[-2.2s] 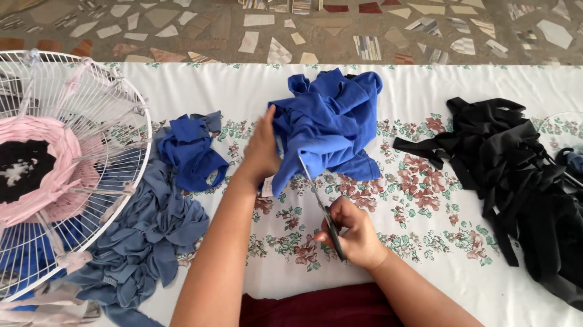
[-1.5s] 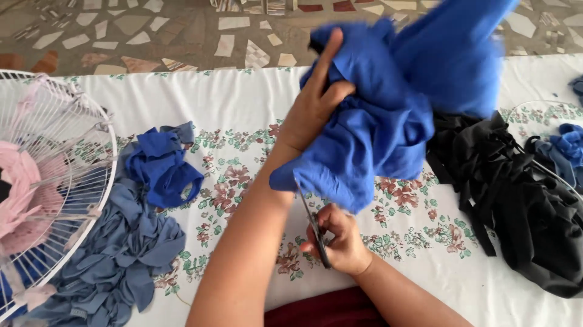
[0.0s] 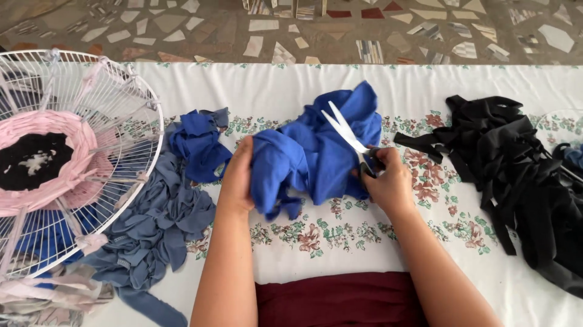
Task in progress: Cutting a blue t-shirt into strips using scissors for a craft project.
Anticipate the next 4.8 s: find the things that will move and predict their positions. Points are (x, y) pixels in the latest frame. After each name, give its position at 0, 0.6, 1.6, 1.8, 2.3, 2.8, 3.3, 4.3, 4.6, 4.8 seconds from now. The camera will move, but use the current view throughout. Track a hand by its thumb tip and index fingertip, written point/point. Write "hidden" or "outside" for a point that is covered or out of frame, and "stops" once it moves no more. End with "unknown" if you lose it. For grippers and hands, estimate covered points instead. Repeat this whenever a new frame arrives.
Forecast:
blue t-shirt: (314, 153) (332, 144) (341, 174) (348, 181) (330, 143) (347, 137) (355, 131) (350, 141) (349, 138) (350, 135)
black-handled scissors: (355, 145) (473, 94) (409, 101) (331, 146) (423, 113) (450, 111) (344, 152) (389, 144) (383, 156) (342, 209)
left hand: (250, 139)/(264, 140) (232, 150)/(243, 145) (335, 178)/(296, 139) (336, 189)/(325, 171) (290, 161)/(285, 138) (283, 152)/(273, 142) (327, 174)/(331, 169) (303, 150)/(304, 156) (295, 155)/(294, 163) (304, 177)/(302, 161)
right hand: (354, 172)/(377, 160) (438, 94)/(434, 84) (382, 120)/(418, 117) (347, 165)/(354, 149) (398, 125)/(421, 129) (442, 130)/(465, 132) (327, 181)/(348, 167) (364, 161)/(379, 165) (357, 186)/(378, 178) (356, 234)/(346, 237)

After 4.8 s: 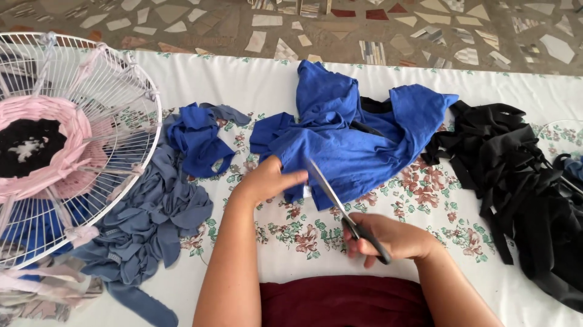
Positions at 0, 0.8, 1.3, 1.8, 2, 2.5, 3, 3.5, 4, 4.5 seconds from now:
black-handled scissors: (344, 213) (341, 215) (331, 216) (332, 218) (332, 216) (330, 215) (332, 216) (331, 212) (334, 208) (332, 207)
left hand: (305, 179)/(304, 162) (282, 159)/(274, 124) (295, 183)/(293, 144) (299, 195)/(295, 153) (299, 196)/(299, 157) (301, 199)/(300, 162) (307, 195)/(304, 159) (307, 188)/(307, 159) (307, 185)/(307, 153) (308, 183)/(310, 160)
right hand: (359, 240)/(346, 242) (364, 223)/(352, 250) (347, 229)/(335, 254) (342, 232)/(335, 252) (344, 233)/(335, 251) (336, 232)/(337, 254) (341, 233)/(331, 249) (335, 231)/(342, 251) (339, 225)/(335, 242) (335, 226)/(334, 242)

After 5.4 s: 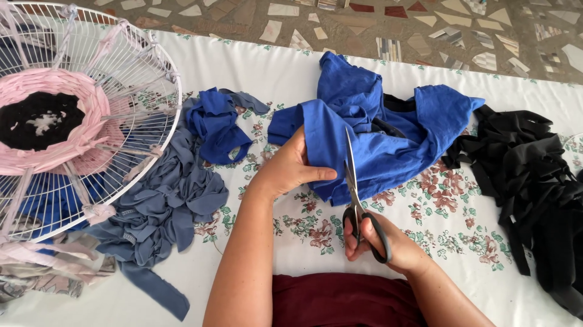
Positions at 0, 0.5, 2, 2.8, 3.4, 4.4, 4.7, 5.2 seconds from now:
blue t-shirt: (383, 133) (383, 133) (379, 138) (378, 137) (373, 138) stops
left hand: (331, 180)/(330, 127) (335, 180)/(334, 126) (326, 180)/(328, 134) (327, 173)/(324, 125) (300, 124)/(317, 128) (316, 144)/(317, 132) (333, 171)/(327, 148) (323, 155)/(316, 141)
right hand: (365, 221)/(348, 236) (354, 214)/(352, 236) (358, 225)/(350, 245) (352, 226)/(350, 241) (346, 227)/(351, 242) (351, 225)/(355, 241) stops

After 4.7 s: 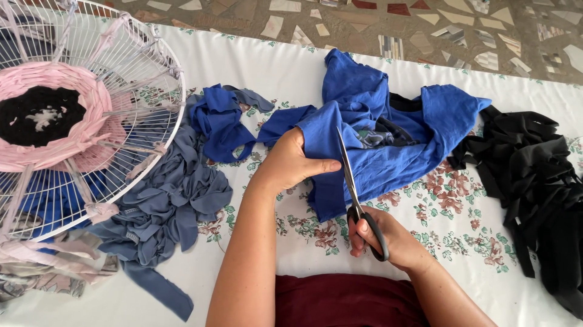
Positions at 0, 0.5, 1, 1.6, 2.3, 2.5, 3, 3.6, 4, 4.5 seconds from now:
black-handled scissors: (354, 197) (351, 204) (348, 208) (355, 200) (349, 206) (351, 204) stops
left hand: (336, 169)/(331, 146) (327, 153)/(320, 139) (320, 164)/(322, 134) (338, 185)/(344, 140) (329, 159)/(324, 126) (334, 176)/(324, 127) (340, 163)/(337, 136) (334, 172)/(325, 157) (323, 148)/(324, 137) (336, 181)/(332, 137)
right hand: (355, 221)/(356, 239) (354, 225)/(353, 242) (355, 235)/(349, 243) (365, 227)/(351, 243) (353, 233)/(352, 247) (361, 232)/(352, 249) (354, 226)/(355, 242) (359, 231)/(357, 244) stops

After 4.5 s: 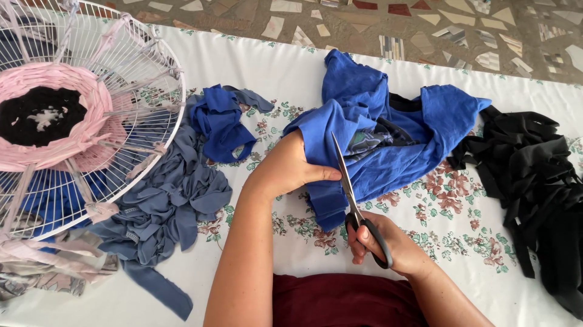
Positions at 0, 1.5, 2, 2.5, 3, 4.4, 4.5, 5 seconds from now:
left hand: (336, 180)/(331, 136) (294, 114)/(311, 129) (325, 173)/(310, 148) (334, 177)/(327, 118) (336, 181)/(329, 149) (316, 130)/(317, 117) (325, 161)/(317, 123) (327, 172)/(325, 122)
right hand: (357, 229)/(356, 245) (350, 235)/(354, 246) (351, 239)/(354, 250) (351, 234)/(353, 247) (359, 239)/(355, 251) (354, 231)/(356, 247) (355, 234)/(357, 249) (365, 239)/(354, 253)

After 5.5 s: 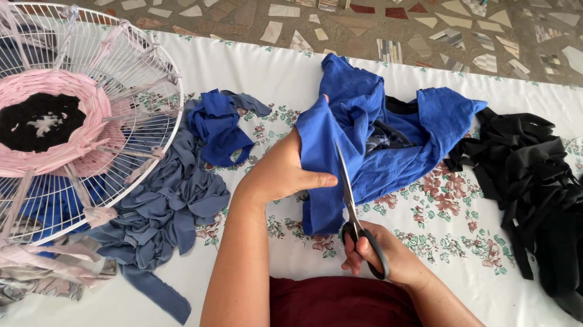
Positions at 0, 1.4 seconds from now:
black-handled scissors: (352, 211) (362, 203)
left hand: (330, 186)/(324, 101) (341, 176)/(335, 104)
right hand: (359, 241)/(354, 255) (377, 231)/(357, 251)

